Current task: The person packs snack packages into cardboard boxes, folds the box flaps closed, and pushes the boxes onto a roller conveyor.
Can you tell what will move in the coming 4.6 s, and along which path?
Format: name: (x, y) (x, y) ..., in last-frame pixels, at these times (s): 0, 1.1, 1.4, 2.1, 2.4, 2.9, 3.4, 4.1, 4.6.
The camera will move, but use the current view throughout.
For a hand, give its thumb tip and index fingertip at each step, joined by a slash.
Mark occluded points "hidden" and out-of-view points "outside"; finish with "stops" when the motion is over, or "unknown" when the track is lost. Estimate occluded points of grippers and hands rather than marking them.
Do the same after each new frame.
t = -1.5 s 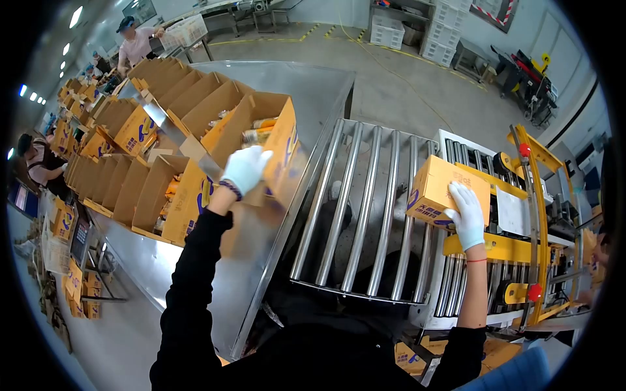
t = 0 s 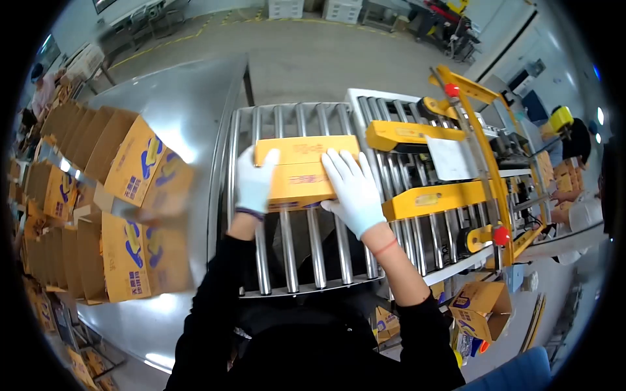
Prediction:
orange cardboard snack box: (305, 172) (427, 178) hidden hidden hidden hidden hidden hidden hidden
orange cardboard snack box: (127, 156) (233, 215) (234, 218) (368, 164) (406, 162) (422, 171) hidden hidden hidden
orange cardboard snack box: (93, 142) (93, 142) (93, 142) (93, 142) (165, 173) (248, 206) (245, 207) (373, 174) (415, 175)
orange cardboard snack box: (115, 256) (115, 256) (115, 256) (115, 256) (115, 256) (115, 256) (115, 256) (115, 256) (219, 242)
left hand: (277, 151)/(276, 148) (166, 226)/(166, 212) (209, 191)/(196, 186) (330, 192)/(331, 180) (165, 177)/(157, 165) (166, 216)/(159, 202) (221, 186)/(196, 173) (238, 235)/(219, 204) (218, 295)/(199, 290)
right hand: (328, 202)/(326, 156) (261, 270)/(243, 237) (266, 226)/(248, 198) (334, 177)/(355, 135) (368, 176)/(362, 156) (285, 248)/(267, 231) (284, 204)/(286, 153) (359, 173)/(366, 146) (255, 274)/(256, 213)

